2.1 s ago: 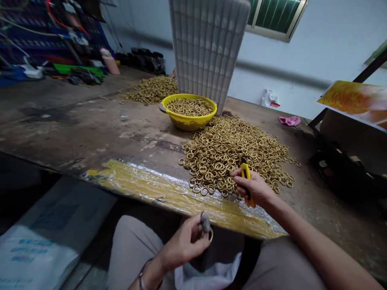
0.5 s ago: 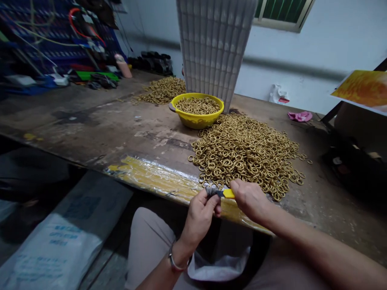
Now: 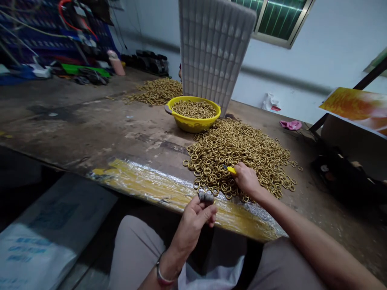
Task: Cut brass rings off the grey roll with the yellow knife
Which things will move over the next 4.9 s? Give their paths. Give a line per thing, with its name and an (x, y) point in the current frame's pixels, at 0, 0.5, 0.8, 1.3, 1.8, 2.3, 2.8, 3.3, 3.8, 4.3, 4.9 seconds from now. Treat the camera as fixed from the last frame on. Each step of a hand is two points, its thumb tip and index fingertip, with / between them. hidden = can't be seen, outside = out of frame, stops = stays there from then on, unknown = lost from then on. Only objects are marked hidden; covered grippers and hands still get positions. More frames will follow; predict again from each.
yellow utility knife: (233, 171) (231, 190) (237, 188) (225, 200) (241, 177) (237, 174) (231, 194) (224, 201) (233, 170) (235, 184) (226, 200)
brass ring: hidden (217, 198) (219, 199) (214, 202) (212, 205) hidden hidden hidden hidden hidden hidden
brass ring: hidden hidden hidden hidden hidden hidden (218, 202) (212, 204) (212, 207) hidden hidden
brass ring: hidden hidden hidden hidden hidden hidden hidden hidden hidden (218, 196) (213, 202)
left hand: (217, 205)/(213, 204) (217, 194)/(215, 200) (219, 201)/(218, 201) (215, 199)/(212, 204) (214, 208)/(211, 215) (209, 195)/(209, 201) (220, 205)/(219, 206) (215, 201)/(210, 208) (216, 207)/(214, 213) (212, 197)/(208, 202) (216, 203)/(212, 207)
right hand: (234, 172)/(235, 174) (219, 199)/(224, 203) (223, 195)/(224, 202) (232, 201)/(227, 203) (243, 179)/(242, 180) (231, 177)/(232, 182) (221, 196)/(224, 204) (228, 197)/(226, 199) (235, 174)/(238, 173) (221, 191)/(224, 196) (230, 201)/(224, 202)

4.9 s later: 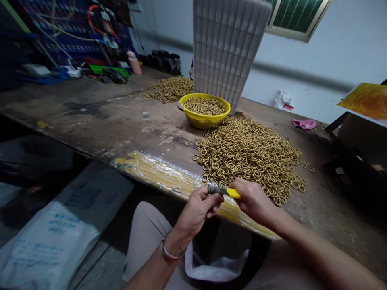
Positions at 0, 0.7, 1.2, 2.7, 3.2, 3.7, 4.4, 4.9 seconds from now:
yellow utility knife: (233, 193) (229, 193) (228, 193) (241, 176) (249, 182) (248, 205) (235, 185) (227, 186)
brass ring: hidden hidden hidden hidden (232, 189) (238, 200) (224, 207) hidden
left hand: (224, 195)/(220, 199) (220, 194)/(217, 199) (222, 193)/(219, 199) (220, 184)/(216, 188) (231, 189)/(230, 189) (241, 201)/(234, 204) (227, 205)/(220, 215) (218, 201)/(215, 206)
right hand: (236, 195)/(231, 196) (234, 190)/(232, 192) (235, 193)/(231, 194) (232, 181)/(232, 185) (233, 183)/(234, 187) (253, 209)/(247, 208) (239, 191)/(238, 190) (230, 193)/(229, 190)

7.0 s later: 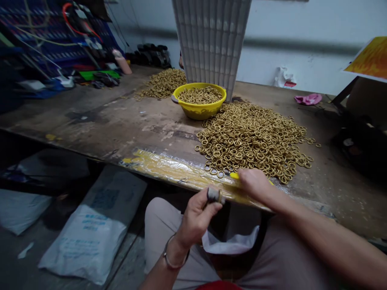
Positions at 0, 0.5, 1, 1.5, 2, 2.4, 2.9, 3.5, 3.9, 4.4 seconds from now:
yellow utility knife: (235, 176) (215, 177) (230, 175) (224, 184) (224, 186) (222, 171) (232, 171) (226, 183) (223, 187) (236, 153)
brass ring: hidden hidden (219, 184) (214, 187) (214, 189) (214, 192) hidden hidden hidden hidden
brass ring: hidden hidden hidden hidden hidden hidden (216, 180) (214, 185) (213, 189) (224, 200)
left hand: (222, 201)/(220, 206) (237, 227)/(231, 218) (213, 185)/(213, 188) (214, 190)/(215, 191) (214, 193)/(214, 197) (213, 194)/(213, 197) (213, 186)/(215, 183) (216, 186)/(216, 188) (215, 187)/(214, 192) (226, 201)/(222, 206)
right hand: (242, 179)/(240, 180) (218, 180)/(220, 178) (227, 182)/(228, 186) (226, 188)/(224, 188) (232, 184)/(229, 183) (228, 174)/(227, 174) (219, 177)/(222, 181) (230, 185)/(229, 187) (227, 186)/(225, 186) (240, 157)/(239, 155)

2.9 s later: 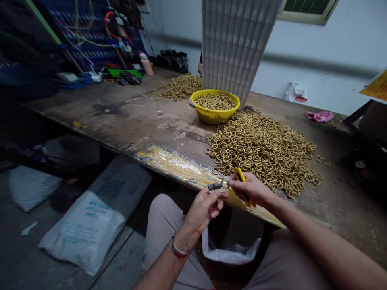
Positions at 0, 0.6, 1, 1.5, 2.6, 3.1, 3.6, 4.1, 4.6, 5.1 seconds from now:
yellow utility knife: (241, 178) (233, 189) (230, 193) (244, 161) (244, 184) (234, 194) (232, 195) (246, 174) (233, 178) (238, 184)
brass ring: (225, 184) (223, 189) (221, 193) (232, 205) hidden hidden hidden hidden hidden hidden
brass ring: hidden hidden hidden hidden (229, 198) (223, 196) (222, 197) (230, 210) hidden hidden
left hand: (222, 190)/(222, 188) (226, 190)/(224, 193) (224, 192)/(222, 196) (235, 207)/(229, 211) (230, 200)/(228, 201) (226, 196)/(222, 195) (226, 198)/(222, 197) (229, 214)/(227, 212) (238, 232)/(233, 224) (222, 194)/(223, 193)
right hand: (228, 182)/(231, 187) (237, 192)/(235, 193) (234, 192)/(232, 192) (248, 165)/(247, 163) (238, 186)/(244, 194) (238, 195)/(238, 196) (239, 194)/(237, 195) (252, 180)/(250, 181) (239, 181)/(237, 182) (224, 186)/(229, 193)

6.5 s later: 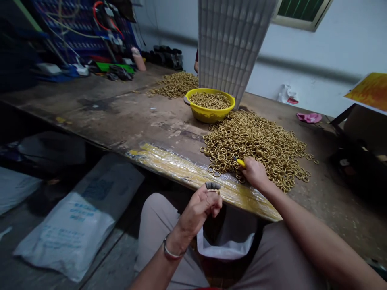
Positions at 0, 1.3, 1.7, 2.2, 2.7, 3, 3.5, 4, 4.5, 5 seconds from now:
yellow utility knife: (241, 163) (243, 173) (241, 175) (240, 175) (240, 174) (240, 172) (241, 172) (240, 171) (244, 170) (248, 167)
left hand: (218, 194)/(218, 194) (228, 187)/(225, 189) (226, 187)/(225, 189) (224, 187)/(222, 193) (227, 181)/(225, 186) (230, 179)/(227, 185) (229, 176)/(228, 180) (224, 171)/(219, 175) (226, 176)/(222, 180) (229, 175)/(224, 178)
right hand: (241, 167)/(244, 166) (228, 176)/(234, 184) (227, 180)/(232, 185) (227, 180)/(230, 184) (227, 179)/(230, 183) (228, 177)/(233, 180) (228, 176)/(233, 178) (229, 171)/(228, 175) (232, 172)/(233, 176) (238, 169)/(237, 168)

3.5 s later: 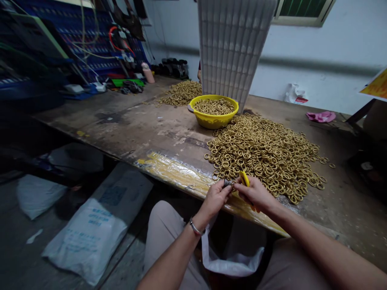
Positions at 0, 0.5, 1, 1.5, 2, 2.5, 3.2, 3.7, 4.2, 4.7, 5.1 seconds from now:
yellow utility knife: (246, 181) (245, 180) (249, 178) (254, 175) (255, 174) (255, 173) (255, 174) (254, 174) (252, 175) stops
left hand: (234, 185)/(233, 189) (228, 180)/(224, 184) (230, 184)/(226, 189) (233, 183)/(229, 186) (235, 187)/(230, 189) (234, 188)/(230, 190) (233, 189)/(231, 191) (234, 189)/(233, 191) (235, 191)/(233, 195) stops
right hand: (232, 185)/(237, 187) (232, 181)/(233, 183) (237, 181)/(239, 184) (243, 177)/(242, 176) (245, 176)/(245, 175) (244, 177)/(245, 177) (244, 176)/(246, 178) (243, 176)/(245, 179) (242, 179)/(243, 180) stops

